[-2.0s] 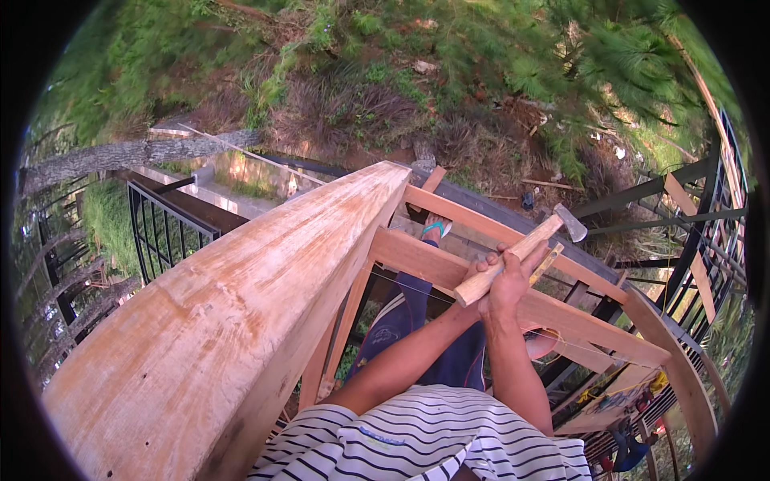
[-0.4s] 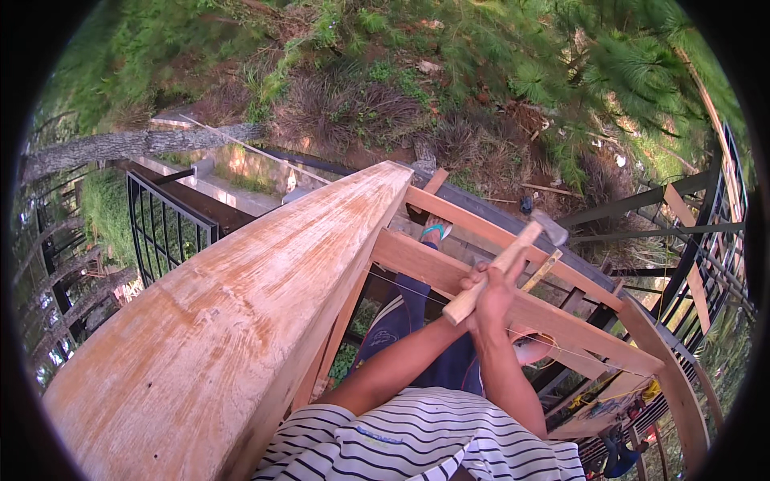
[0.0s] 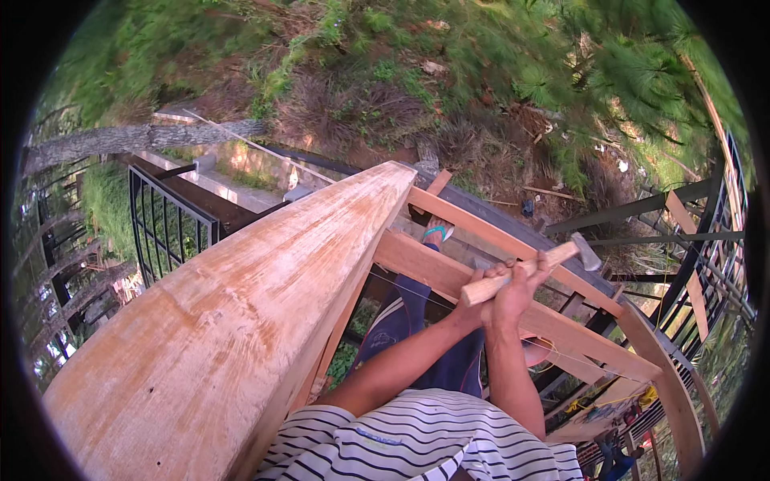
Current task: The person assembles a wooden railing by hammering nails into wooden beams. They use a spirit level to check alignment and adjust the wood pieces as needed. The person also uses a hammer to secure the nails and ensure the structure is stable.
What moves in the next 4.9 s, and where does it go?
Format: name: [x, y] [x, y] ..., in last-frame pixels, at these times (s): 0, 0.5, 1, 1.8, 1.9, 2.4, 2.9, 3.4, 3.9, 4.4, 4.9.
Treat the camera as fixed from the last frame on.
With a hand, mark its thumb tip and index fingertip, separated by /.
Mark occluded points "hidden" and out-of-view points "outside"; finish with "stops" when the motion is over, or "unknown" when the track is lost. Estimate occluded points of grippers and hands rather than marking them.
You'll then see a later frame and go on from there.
wooden-handled hatchet hammer: [538, 265] [510, 262] [469, 268] [532, 258] [504, 265] [457, 267] [412, 273] [415, 274] [421, 267] [441, 259] [453, 265]
left hand: [499, 310]/[494, 290] [493, 304]/[490, 280] [502, 305]/[501, 285] [513, 287]/[518, 278] [495, 294]/[495, 280] [483, 283]/[494, 274] [493, 295]/[497, 286] [498, 311]/[495, 286] [499, 315]/[494, 288] stops
right hand: [506, 266]/[522, 251] [486, 270]/[495, 254] [467, 279]/[475, 263] [518, 259]/[527, 248] [484, 272]/[495, 263] [437, 282]/[447, 269] [401, 306]/[404, 293] [407, 303]/[409, 287] [419, 292]/[421, 276] [436, 279]/[438, 263] [445, 284]/[453, 268]

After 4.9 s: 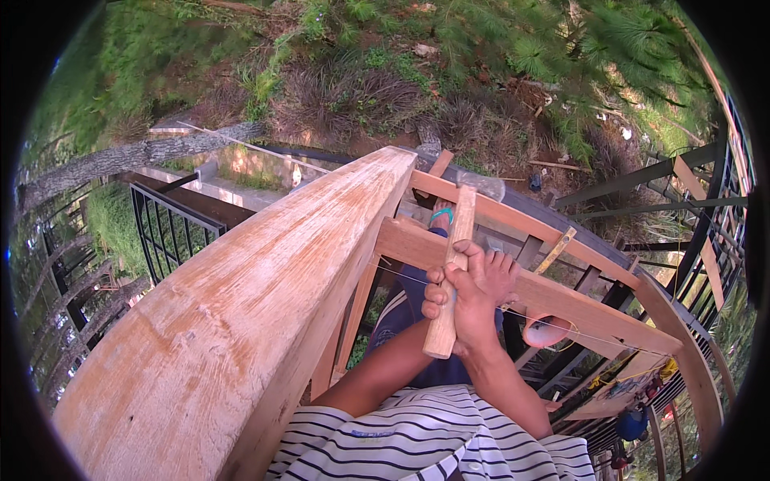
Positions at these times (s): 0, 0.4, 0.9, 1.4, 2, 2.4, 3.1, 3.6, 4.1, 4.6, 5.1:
wooden-handled hatchet hammer: [458, 250] [429, 258] [436, 252] [585, 355] [430, 333] [424, 327] [457, 291] [482, 262] [480, 270] [470, 268] [472, 252]
left hand: [512, 301]/[506, 271] [512, 297]/[506, 269] [512, 297]/[507, 267] [462, 328]/[453, 328] [546, 298]/[513, 270] [551, 298]/[510, 276] [511, 363]/[504, 352] [474, 268]/[472, 253] [467, 271]/[467, 251] [472, 281]/[472, 261] [477, 284]/[477, 263]
right hand: [451, 271]/[459, 253] [423, 280]/[428, 263] [426, 285]/[429, 265] [536, 363]/[566, 334] [413, 304]/[412, 297] [407, 303]/[403, 296] [460, 270]/[463, 258] [512, 229]/[517, 221] [518, 232]/[519, 223] [514, 234]/[517, 224] [517, 224]/[520, 213]

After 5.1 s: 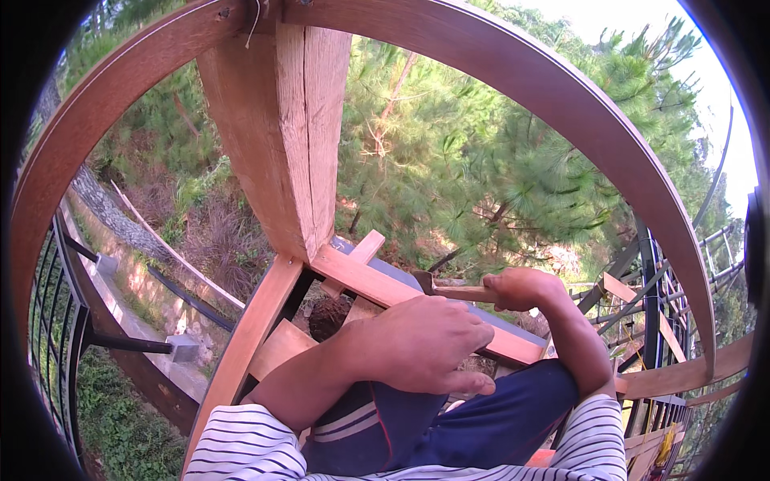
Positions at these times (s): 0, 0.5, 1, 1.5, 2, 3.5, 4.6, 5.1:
wooden-handled hatchet hammer: [463, 292] [476, 286] [455, 293] [493, 309] [498, 381] [513, 382] stops
yellow spirit level: [625, 359] [625, 359] [625, 359] [625, 359] [625, 359] [619, 255] [120, 346] [92, 290]
left hand: [482, 387]/[465, 346] [443, 262]/[432, 238] [159, 59]/outside [407, 358]/[419, 311] [514, 349]/[514, 327] [570, 359]/[520, 275] unknown
right hand: [498, 308]/[497, 293] [500, 297]/[498, 284] [499, 305]/[498, 292] [503, 346]/[508, 331] [479, 407]/[487, 409] [570, 200]/[553, 194] [257, 119]/[186, 142] [237, 85]/[167, 100]

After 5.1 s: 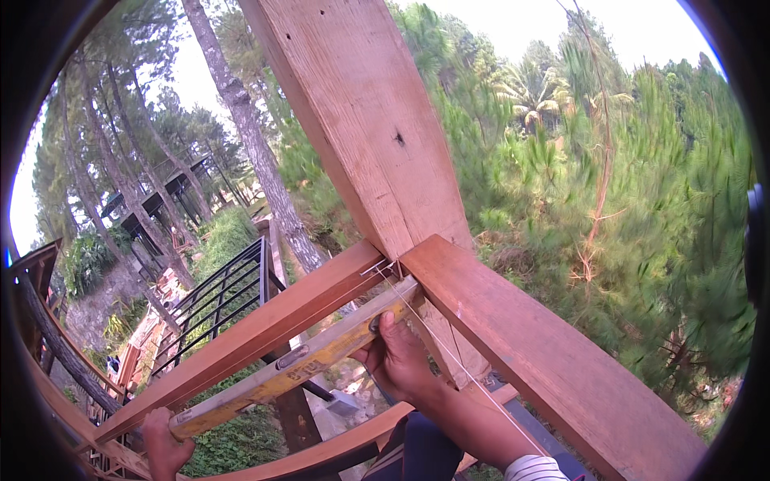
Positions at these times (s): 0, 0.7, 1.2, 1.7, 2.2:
yellow spirit level: [301, 364] [364, 423] [606, 477] hidden hidden
left hand: [185, 438]/[170, 425] outside/[245, 471] outside/[571, 473] [567, 408]/[583, 387] [539, 413]/[555, 398]
right hand: [388, 311]/[356, 305] [440, 362]/[425, 365] [679, 440]/[678, 430] unknown

